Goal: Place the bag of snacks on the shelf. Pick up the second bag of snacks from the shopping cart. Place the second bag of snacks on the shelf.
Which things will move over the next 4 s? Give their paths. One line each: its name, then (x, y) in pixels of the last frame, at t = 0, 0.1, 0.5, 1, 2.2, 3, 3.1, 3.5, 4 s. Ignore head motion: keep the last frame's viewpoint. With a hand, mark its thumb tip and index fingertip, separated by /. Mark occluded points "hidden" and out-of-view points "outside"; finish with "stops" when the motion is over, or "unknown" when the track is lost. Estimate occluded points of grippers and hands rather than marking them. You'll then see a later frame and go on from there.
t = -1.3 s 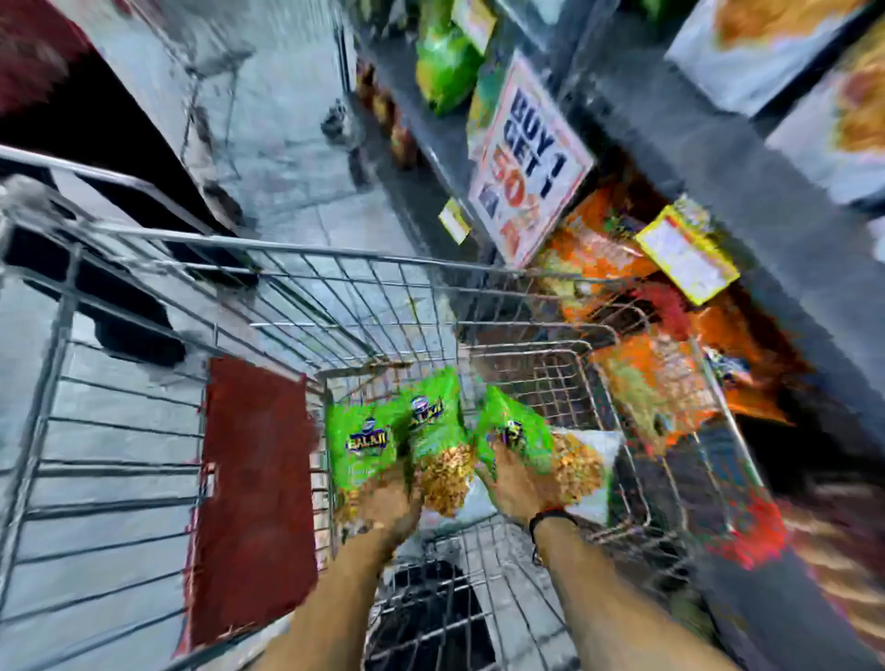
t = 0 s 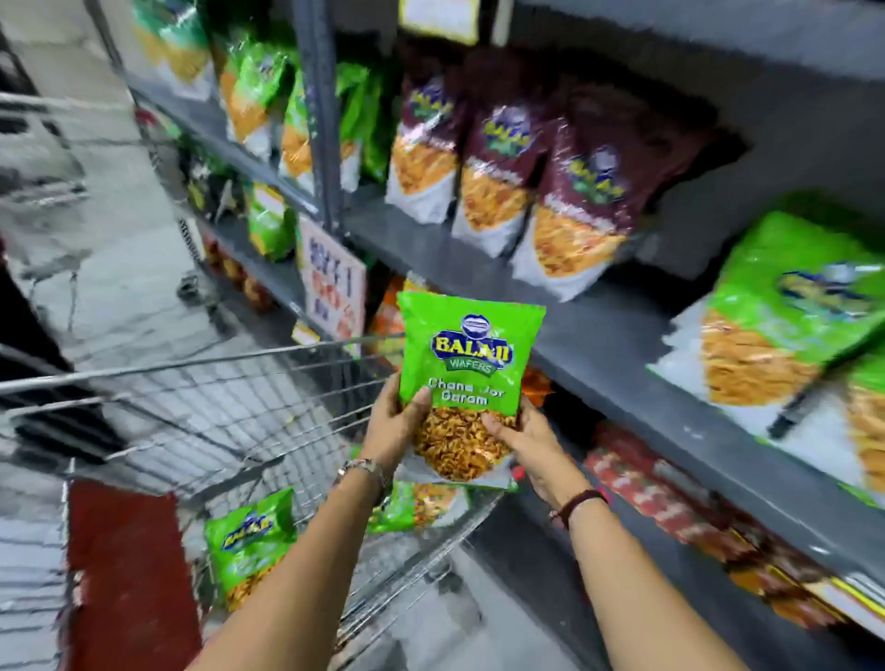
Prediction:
green Balaji snack bag: (465, 390) (570, 383) (857, 358) (788, 299) hidden hidden hidden outside outside
green Balaji snack bag: (415, 504) (415, 504) hidden hidden (405, 482) (417, 409) (448, 394) (753, 365) (866, 419)
left hand: (427, 392)/(426, 369) (493, 379)/(495, 353) (674, 346)/(684, 325) (658, 321)/(651, 305) (383, 507)/(362, 502) (386, 404)/(384, 398) (413, 383)/(412, 375) (714, 339)/(726, 331) (828, 368)/(795, 350)
right hand: (481, 428)/(489, 393) (543, 419)/(554, 387) (738, 388)/(768, 362) (726, 358)/(767, 353) (411, 468)/(418, 444) (438, 416)/(437, 404) (469, 404)/(468, 386) (779, 399)/(793, 370) outside

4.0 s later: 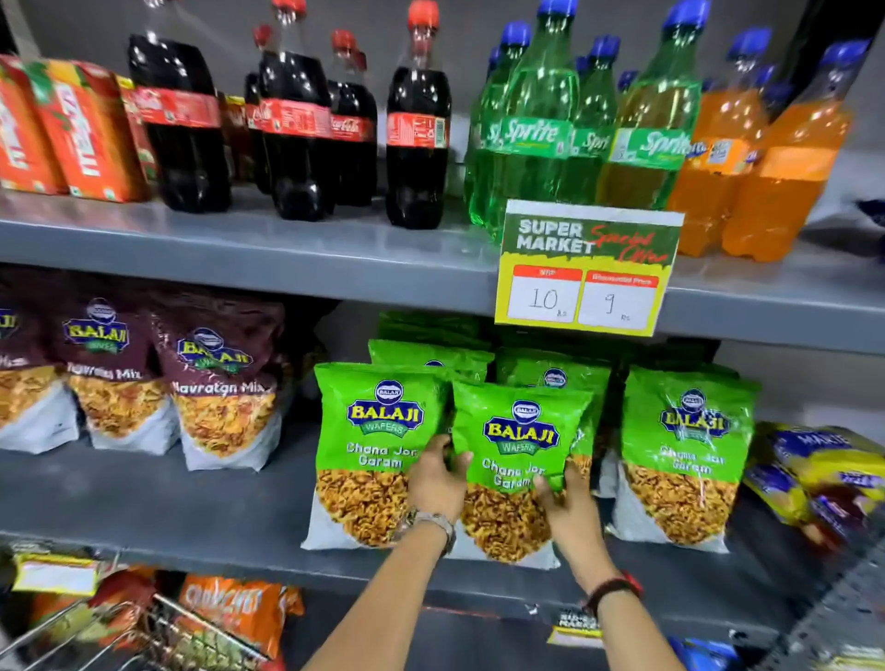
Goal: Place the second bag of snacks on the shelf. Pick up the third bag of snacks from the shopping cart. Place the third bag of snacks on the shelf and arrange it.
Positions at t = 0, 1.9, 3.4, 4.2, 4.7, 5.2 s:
green Balaji snack bag: hidden outside (669, 516) (633, 485) (700, 503) (702, 502)
left hand: (467, 449)/(448, 438) outside (627, 509)/(605, 480) (612, 543)/(578, 503) (653, 561)/(618, 500) (485, 526)/(440, 486)
right hand: (532, 477)/(555, 460) outside (695, 521)/(708, 489) (647, 561)/(658, 530) (715, 593)/(760, 576) (511, 549)/(543, 498)

